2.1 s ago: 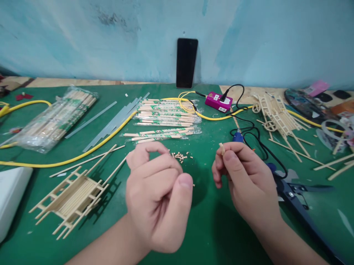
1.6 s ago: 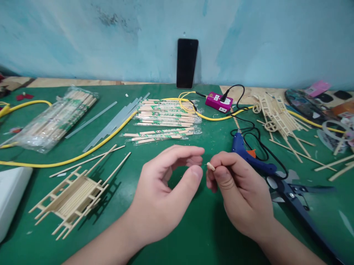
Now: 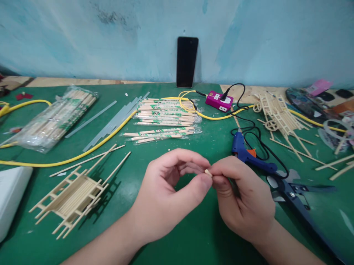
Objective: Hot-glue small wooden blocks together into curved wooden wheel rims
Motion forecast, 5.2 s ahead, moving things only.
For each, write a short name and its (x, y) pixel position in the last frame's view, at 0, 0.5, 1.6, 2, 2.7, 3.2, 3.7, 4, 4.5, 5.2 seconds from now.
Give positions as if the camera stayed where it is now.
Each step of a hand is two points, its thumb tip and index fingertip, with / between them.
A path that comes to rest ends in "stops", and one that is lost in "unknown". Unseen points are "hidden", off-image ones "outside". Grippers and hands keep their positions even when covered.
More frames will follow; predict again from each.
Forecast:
curved wooden rim segment: (208, 173) (209, 175) (212, 180) (214, 185) (209, 177) (214, 176) (215, 179) (214, 180) (215, 179) (214, 176)
left hand: (218, 188)/(214, 168) (215, 186)/(215, 175) (222, 190)/(221, 179) (218, 193)/(233, 185) (213, 180)/(225, 179) (216, 181)/(217, 174) (218, 185)/(214, 180) (219, 188)/(231, 180) (220, 190)/(227, 173) (220, 188)/(215, 180)
right hand: (212, 174)/(206, 179) (214, 175)/(206, 179) (213, 180)/(211, 188) (217, 185)/(208, 197) (214, 178)/(208, 182) (212, 178)/(212, 184) (216, 180)/(216, 187) (218, 180)/(212, 188) (222, 179)/(217, 189) (212, 179)/(213, 184)

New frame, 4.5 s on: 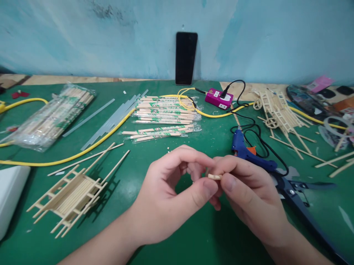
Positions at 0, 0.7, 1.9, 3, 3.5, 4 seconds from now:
left hand: (220, 188)/(226, 171) (219, 186)/(214, 178) (227, 193)/(220, 180) (214, 187)/(212, 184) (214, 186)/(215, 183) (212, 188)/(216, 190)
right hand: (222, 177)/(216, 188) (212, 177)/(212, 182) (210, 180)/(211, 185) (213, 179)/(210, 197) (213, 184)/(213, 183) (218, 187)/(215, 189)

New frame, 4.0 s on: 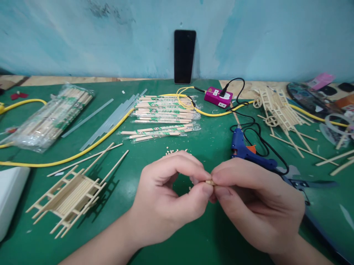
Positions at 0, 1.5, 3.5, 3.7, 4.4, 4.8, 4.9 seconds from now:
curved wooden rim segment: (210, 183) (214, 173) (173, 139) (181, 146) (189, 156) (191, 159) (191, 159)
blue hot glue gun: (245, 151) hidden hidden (332, 124) (263, 170) (261, 172) (262, 173)
left hand: (211, 188)/(214, 191) (211, 183)/(220, 176) (181, 137)/(179, 142) (188, 144)/(187, 147) (195, 156)/(193, 157) (193, 161)/(192, 158) (194, 162)/(192, 159)
right hand: (216, 187)/(212, 189) (215, 173)/(213, 177) unknown

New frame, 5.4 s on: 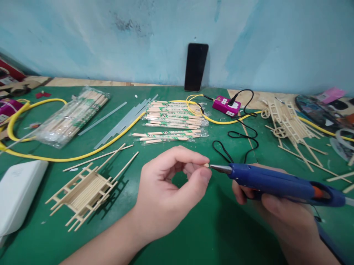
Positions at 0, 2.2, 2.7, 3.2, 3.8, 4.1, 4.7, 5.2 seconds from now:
curved wooden rim segment: (206, 166) (207, 164) (206, 161) (175, 134) (160, 125) (167, 128) (201, 156) (213, 172)
blue hot glue gun: (273, 183) (272, 184) (270, 183) (262, 147) (249, 176) stops
small wooden block: (172, 186) (172, 186) (172, 186) (172, 186) (172, 186) (185, 180) (228, 160) (228, 168)
left hand: (208, 166)/(209, 166) (204, 167)/(214, 163) (203, 165)/(214, 161) (178, 137)/(178, 131) (168, 127)/(165, 127) (171, 131)/(168, 131) (203, 157)/(202, 158) (214, 174)/(215, 174)
right hand: (254, 192)/(244, 196) (251, 192)/(248, 197) (247, 187)/(246, 198) (261, 156)/(255, 140) (186, 190)/(179, 191) (177, 187)/(171, 191) (225, 161)/(227, 159) (222, 168)/(228, 165)

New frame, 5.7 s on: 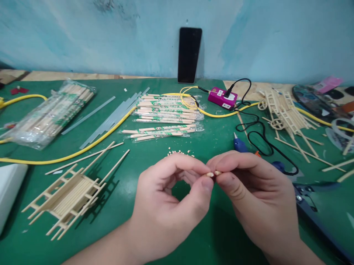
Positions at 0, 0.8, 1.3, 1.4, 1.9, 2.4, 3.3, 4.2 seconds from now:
left hand: (212, 176)/(212, 177) (214, 180)/(212, 180) (213, 183)/(211, 181) (214, 182)/(212, 180) (214, 181)/(211, 179) (214, 180)/(211, 182) (217, 184)/(211, 175) (214, 179)/(210, 175)
right hand: (213, 171)/(217, 171) (213, 175)/(218, 173) (212, 178)/(218, 177) (212, 178)/(218, 177) (210, 177)/(215, 176) (211, 179)/(216, 179) (214, 176)/(214, 172) (213, 176)/(212, 175)

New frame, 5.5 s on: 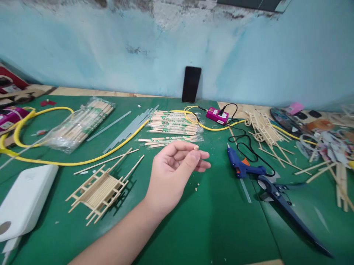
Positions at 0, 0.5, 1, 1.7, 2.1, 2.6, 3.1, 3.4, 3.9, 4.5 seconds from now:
curved wooden rim segment: (196, 148) (195, 146) (197, 147) (209, 159) stops
small wooden block: (198, 147) (197, 145) (198, 146) (211, 158) stops
left hand: (202, 149)/(197, 151) (203, 147)/(195, 151) (205, 149)/(197, 152) (218, 159)/(206, 165) (219, 160)/(207, 167) (220, 166)/(206, 168) (219, 161)/(206, 168) stops

